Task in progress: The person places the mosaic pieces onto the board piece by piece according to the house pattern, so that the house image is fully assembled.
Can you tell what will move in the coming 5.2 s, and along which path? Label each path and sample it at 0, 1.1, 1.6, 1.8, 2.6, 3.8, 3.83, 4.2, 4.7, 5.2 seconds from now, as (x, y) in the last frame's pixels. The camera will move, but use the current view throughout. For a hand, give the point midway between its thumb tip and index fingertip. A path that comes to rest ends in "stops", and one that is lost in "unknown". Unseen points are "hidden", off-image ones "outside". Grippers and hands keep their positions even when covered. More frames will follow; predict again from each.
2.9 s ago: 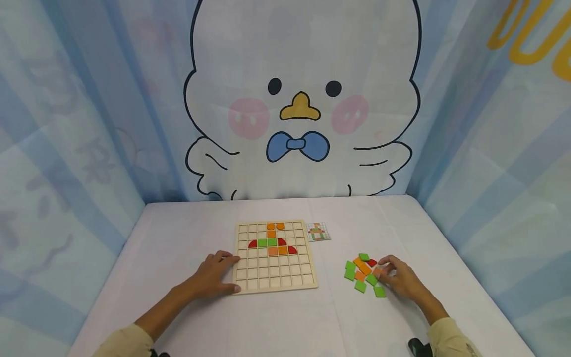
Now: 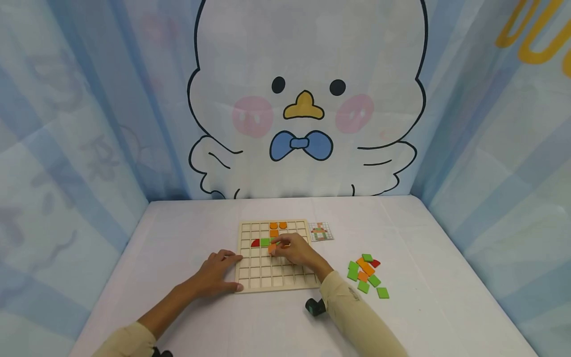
right hand: (273, 247) (274, 245) (269, 249) (268, 249) (267, 251) (267, 251) (267, 251) (267, 250) (285, 242) (339, 237)

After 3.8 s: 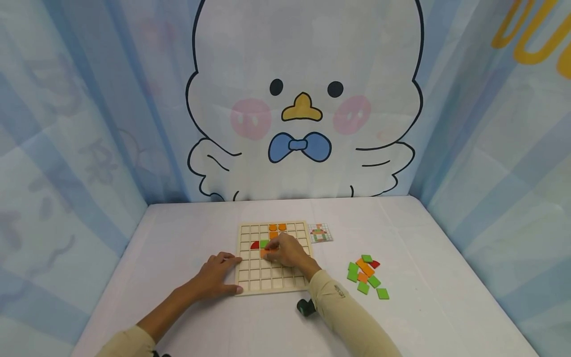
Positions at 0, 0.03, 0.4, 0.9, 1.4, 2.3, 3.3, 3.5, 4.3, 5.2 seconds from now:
bright orange square tile: (368, 271) (368, 271) (368, 271) (368, 271) (368, 271) (368, 271) (368, 273) (368, 272) (366, 262) (331, 255)
right hand: (267, 253) (267, 253) (267, 252) (285, 243) (338, 238) (373, 270) (368, 271) (369, 271) (360, 262) (329, 256)

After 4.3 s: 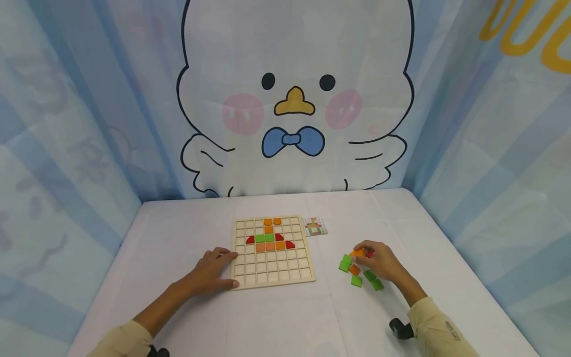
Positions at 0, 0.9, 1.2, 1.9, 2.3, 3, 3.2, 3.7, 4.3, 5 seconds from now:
bright orange square tile: (360, 253) (325, 247) (318, 253) (281, 260) (269, 255) (263, 252) (261, 251) (258, 249) (257, 247) (253, 247)
right hand: (354, 254) (324, 248) (316, 254) (282, 260) (271, 256) (264, 252) (263, 251) (260, 248) stops

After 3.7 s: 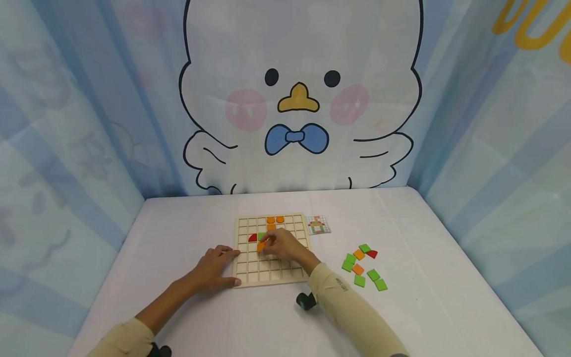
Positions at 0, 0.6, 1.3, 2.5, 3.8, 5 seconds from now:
right hand: (263, 247) (261, 245) (258, 246) (257, 246) (257, 246) (319, 229)

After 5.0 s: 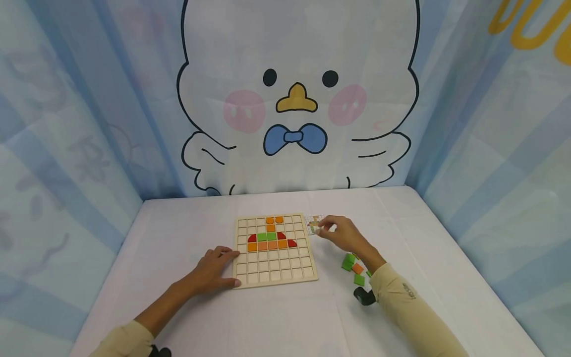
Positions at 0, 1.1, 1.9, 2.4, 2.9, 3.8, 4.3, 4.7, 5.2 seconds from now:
red quarter-circle tile: (372, 253) (372, 253) (371, 252) (372, 253) (377, 252) (355, 248) (341, 249) (328, 248) (310, 246)
right hand: (318, 229) (372, 266) (372, 251) (371, 254) (372, 254) (352, 249) (339, 250) (327, 249) (309, 247)

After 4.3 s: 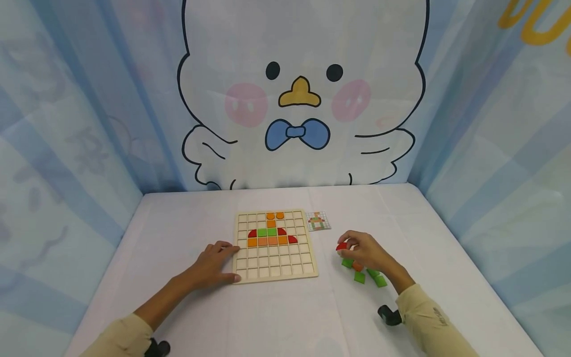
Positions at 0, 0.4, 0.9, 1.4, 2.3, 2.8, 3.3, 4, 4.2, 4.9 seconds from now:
red quarter-circle tile: (342, 246) (329, 245) (311, 243) (285, 247) (252, 240) (244, 241) stops
right hand: (340, 247) (328, 246) (309, 244) (285, 247) (253, 241) (246, 241) (245, 243) (250, 240) (262, 237) (337, 232)

